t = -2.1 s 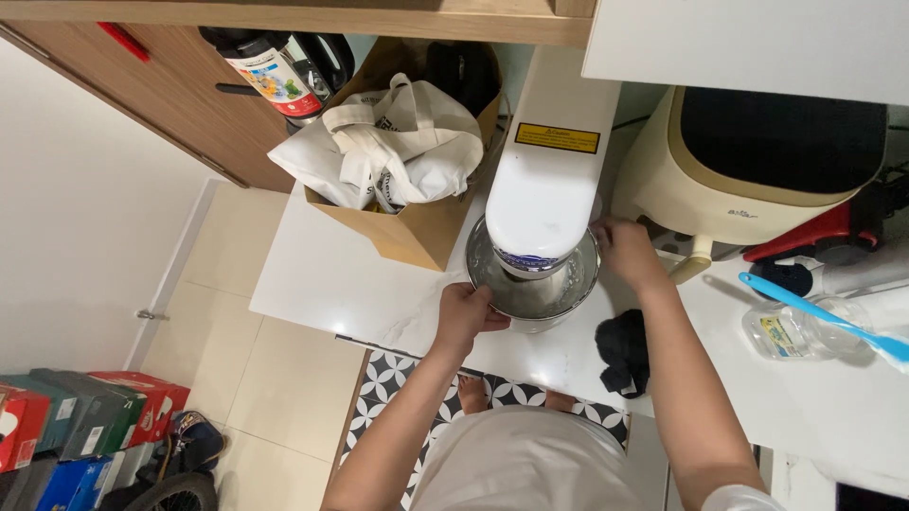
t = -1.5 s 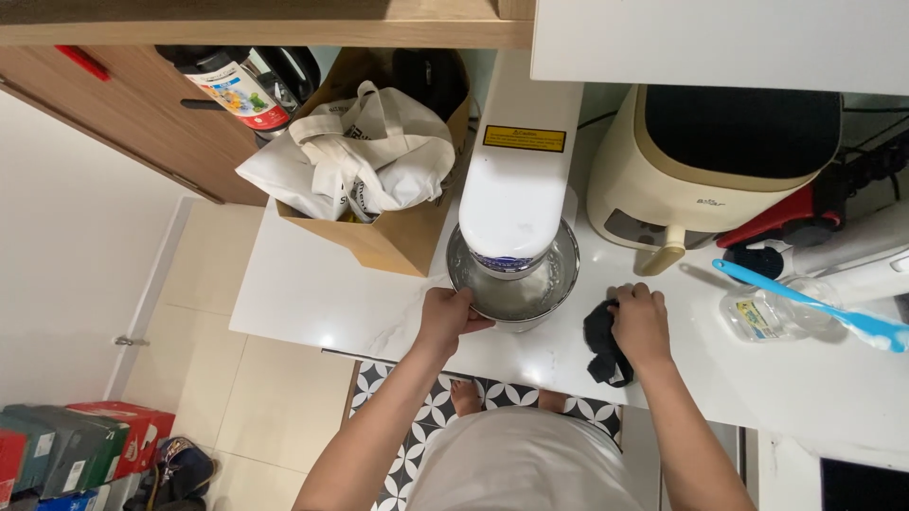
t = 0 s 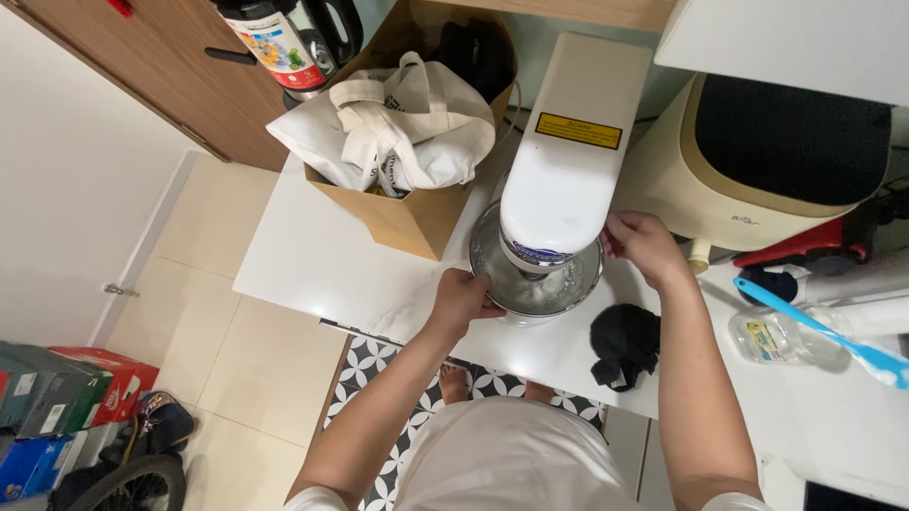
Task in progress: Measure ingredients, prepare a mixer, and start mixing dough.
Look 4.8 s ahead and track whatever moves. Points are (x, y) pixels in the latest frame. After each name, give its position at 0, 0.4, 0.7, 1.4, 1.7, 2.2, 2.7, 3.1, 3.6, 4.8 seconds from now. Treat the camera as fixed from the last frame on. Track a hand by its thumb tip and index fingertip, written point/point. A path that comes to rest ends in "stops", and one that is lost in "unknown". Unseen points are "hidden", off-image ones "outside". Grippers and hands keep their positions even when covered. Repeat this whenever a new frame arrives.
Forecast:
left hand: (488, 278)/(492, 295) (485, 282)/(493, 296) (479, 277)/(487, 292) (483, 275)/(492, 293) (485, 275)/(493, 291) (484, 274)/(493, 291) (485, 272)/(492, 290) (485, 275)/(494, 290) (485, 266)/(484, 284) (485, 253)/(472, 249)
right hand: (608, 216)/(597, 234) (587, 223)/(581, 213) (589, 228)/(581, 219) (621, 267)/(619, 264) (605, 335)/(618, 321) (608, 331)/(615, 316) (610, 331)/(616, 314) (614, 280)/(609, 274) (607, 237)/(603, 223) (607, 237)/(604, 223)

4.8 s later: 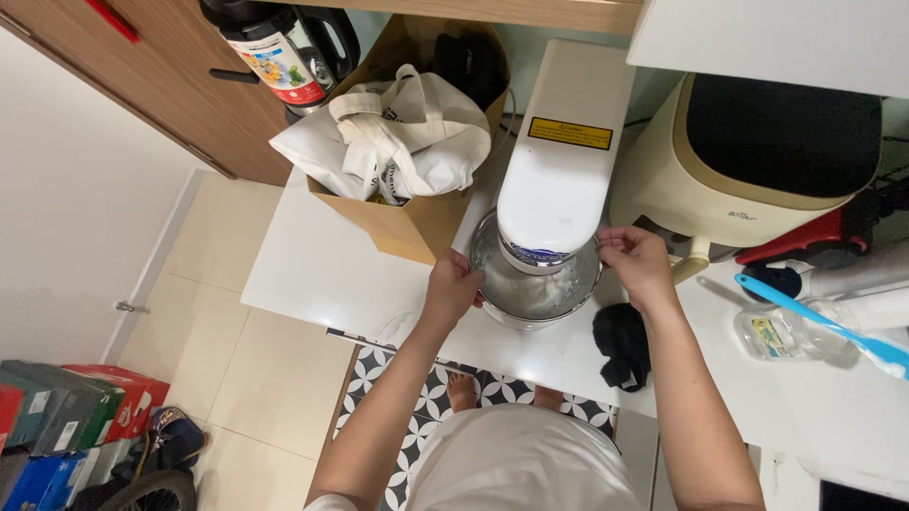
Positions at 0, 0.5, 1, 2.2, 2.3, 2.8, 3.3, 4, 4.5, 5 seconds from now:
right hand: (601, 249)/(598, 235) (600, 234)/(598, 225) (596, 225)/(596, 221) (592, 222)/(589, 224) (595, 209)/(592, 210) (583, 190)/(583, 193) (607, 249)/(593, 248) (613, 312)/(627, 309) (611, 256)/(611, 263) (580, 192)/(573, 192)

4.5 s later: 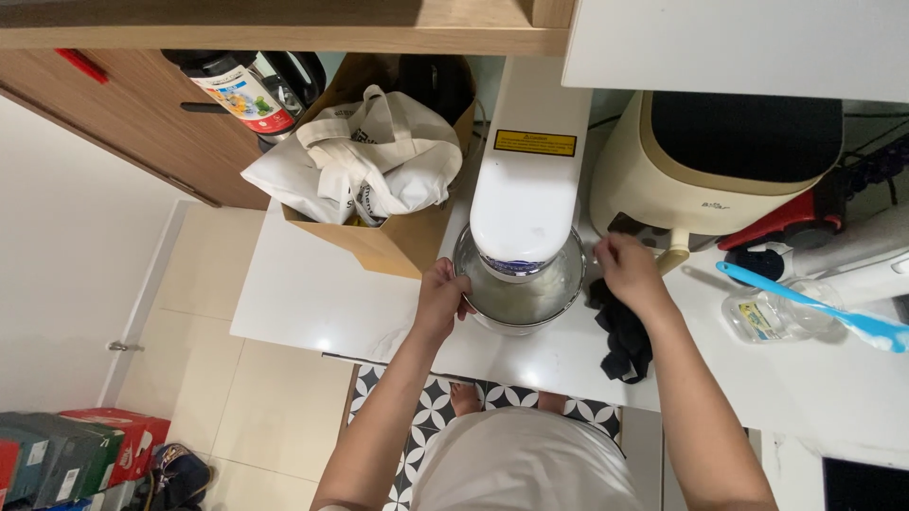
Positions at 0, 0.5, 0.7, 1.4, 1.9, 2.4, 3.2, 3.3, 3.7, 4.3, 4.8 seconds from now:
right hand: (599, 247)/(601, 253) (563, 185)/(557, 185) (555, 192)/(558, 177) unknown

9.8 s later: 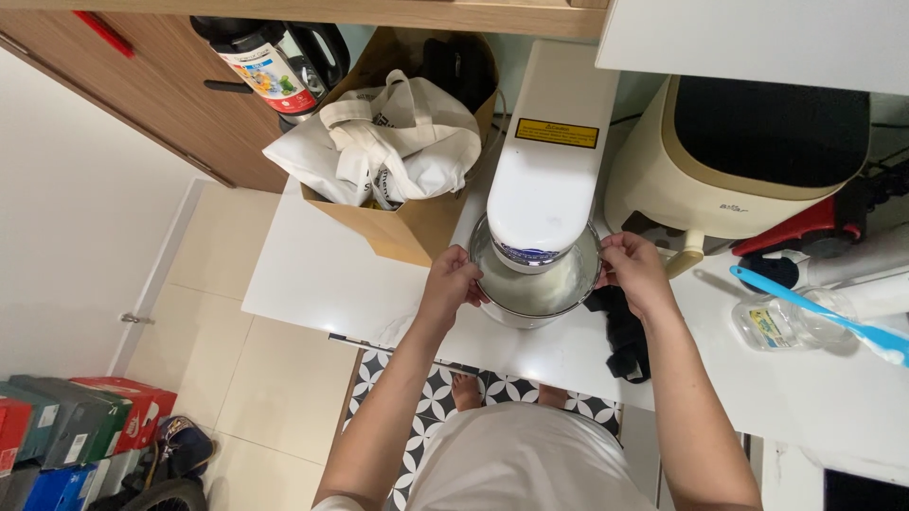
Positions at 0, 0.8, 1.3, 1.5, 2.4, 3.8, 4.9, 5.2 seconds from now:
black cloth: (623, 334) (623, 334) (623, 334) (623, 334) (623, 334) (626, 334) (644, 341) (644, 341)
right hand: (603, 249)/(596, 249) (601, 250)/(595, 250) (599, 250)/(593, 250) (599, 249)/(594, 250) (601, 250)/(594, 250) (629, 312)/(636, 308) outside/(893, 441) (749, 344)/(733, 340)

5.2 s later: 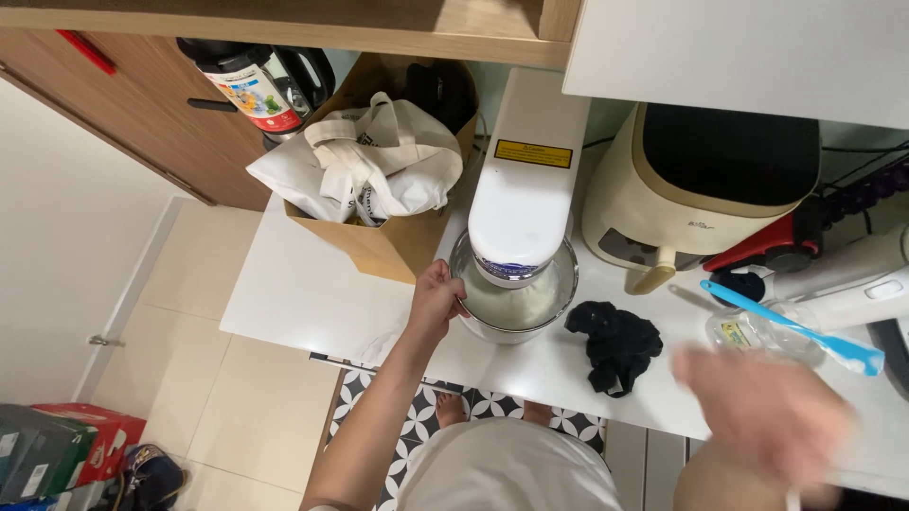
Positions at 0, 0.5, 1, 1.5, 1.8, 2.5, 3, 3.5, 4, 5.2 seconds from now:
right hand: (713, 353)/(699, 350) (578, 303)/(572, 289) (582, 305)/(574, 290) (582, 308)/(575, 292) stops

